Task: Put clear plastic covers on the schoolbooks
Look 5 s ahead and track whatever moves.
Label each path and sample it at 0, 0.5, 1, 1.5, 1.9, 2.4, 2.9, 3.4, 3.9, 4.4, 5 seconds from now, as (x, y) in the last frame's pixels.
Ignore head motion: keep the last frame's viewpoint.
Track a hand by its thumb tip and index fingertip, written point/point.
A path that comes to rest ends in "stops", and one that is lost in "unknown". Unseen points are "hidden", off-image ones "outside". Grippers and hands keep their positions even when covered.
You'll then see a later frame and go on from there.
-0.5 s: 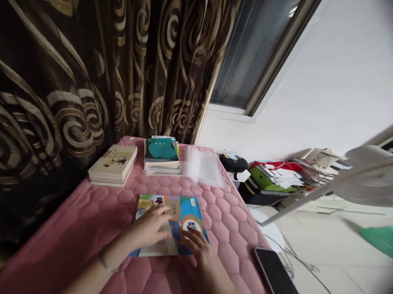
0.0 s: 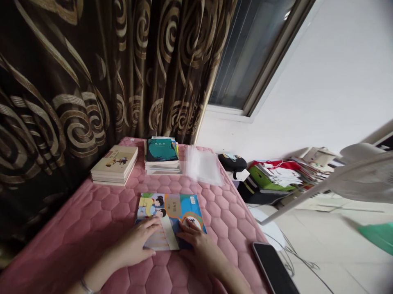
left hand: (151, 254)/(164, 226) (150, 221)/(151, 222) (150, 200)/(146, 200) (152, 177)/(149, 179) (147, 178)/(148, 179) (140, 181)/(144, 178) (148, 192)/(146, 177) (149, 192)/(147, 177) (150, 192)/(150, 179) (149, 188)/(147, 178) (148, 187)/(146, 176)
right hand: (185, 253)/(174, 235) (186, 224)/(184, 231) (156, 226)/(152, 210) (157, 213)/(152, 199) (154, 214)/(150, 199) (155, 214)/(150, 200) (157, 211)/(151, 196) (157, 211)/(148, 198) (157, 210)/(150, 196) (184, 195)/(189, 185) (193, 190)/(197, 185)

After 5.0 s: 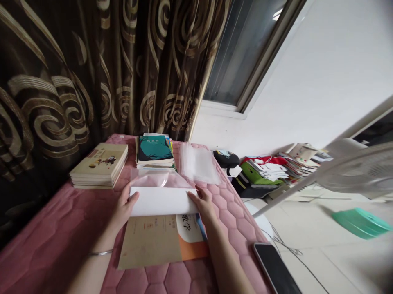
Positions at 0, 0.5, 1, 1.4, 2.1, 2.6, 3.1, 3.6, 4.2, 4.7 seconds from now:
left hand: (139, 190)/(136, 178) (139, 190)/(137, 182) (138, 191)/(137, 186) (139, 192)/(137, 190) (138, 193)/(137, 192) (138, 190)/(136, 195) (138, 189)/(135, 196) (137, 189)/(136, 194) stops
right hand: (190, 191)/(194, 185) (192, 191)/(193, 188) (195, 189)/(197, 194) stops

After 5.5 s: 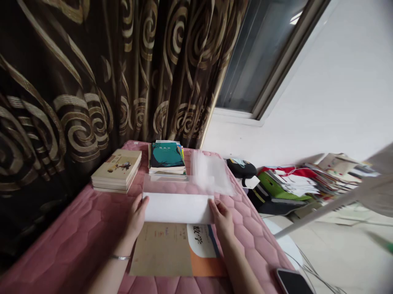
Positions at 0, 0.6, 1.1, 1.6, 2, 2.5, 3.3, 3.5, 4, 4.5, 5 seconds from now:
left hand: (148, 197)/(149, 198) (148, 196)/(149, 197) (149, 196)/(149, 200) (149, 196)/(150, 199) (147, 196)/(146, 202) (147, 197)/(146, 202) (148, 197)/(145, 205) (148, 197)/(146, 205) (147, 197)/(146, 204) (147, 196)/(146, 201) (148, 196)/(146, 205)

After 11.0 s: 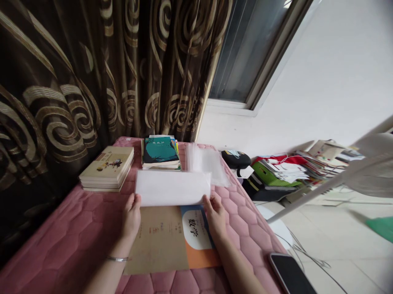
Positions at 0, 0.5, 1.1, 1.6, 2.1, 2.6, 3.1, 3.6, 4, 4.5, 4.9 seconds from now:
blue math textbook: (173, 217) (173, 217) (173, 217) (172, 216) (172, 216) (171, 215) (173, 226) (172, 255) (173, 249) (174, 241) (172, 245)
clear plastic book cover: (173, 182) (173, 182) (173, 182) (173, 182) (173, 181) (174, 177) (175, 181) (176, 204) (175, 199) (173, 197) (171, 198)
left hand: (141, 194)/(141, 200) (141, 194)/(141, 201) (141, 195)/(139, 203) (141, 194)/(141, 201) (140, 193)/(140, 197) (182, 273)/(182, 249) (167, 283)/(173, 270) (154, 241)/(152, 242) (148, 198)/(146, 201) (144, 198)/(142, 193) (140, 199)/(140, 193)
right hand: (205, 197)/(204, 201) (204, 197)/(203, 199) (204, 197)/(202, 198) (205, 196)/(204, 201) (201, 195)/(205, 201) (202, 192)/(207, 199) (201, 194)/(209, 200) (202, 207)/(208, 214) (203, 202)/(208, 210) (201, 200)/(201, 192) (194, 201)/(192, 194)

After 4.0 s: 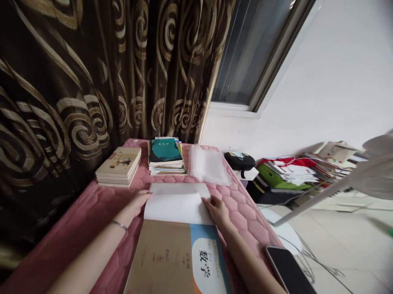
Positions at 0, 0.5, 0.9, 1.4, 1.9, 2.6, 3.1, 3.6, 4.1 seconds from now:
blue math textbook: (177, 237) (178, 232) (176, 234) (175, 234) (175, 232) stops
left hand: (154, 192)/(153, 195) (150, 193)/(149, 189) (148, 194)/(147, 189) (163, 194)/(165, 190) (173, 201)/(169, 190) (170, 194)/(174, 184) (169, 192)/(167, 182) (179, 194)/(180, 183) (173, 196)/(174, 186)
right hand: (204, 197)/(209, 205) (202, 196)/(204, 190) (196, 196)/(195, 190) (177, 204)/(178, 193) (181, 205)/(180, 193) (169, 192)/(170, 184) (192, 191)/(196, 184) (191, 193)/(196, 185) (173, 191)/(175, 182)

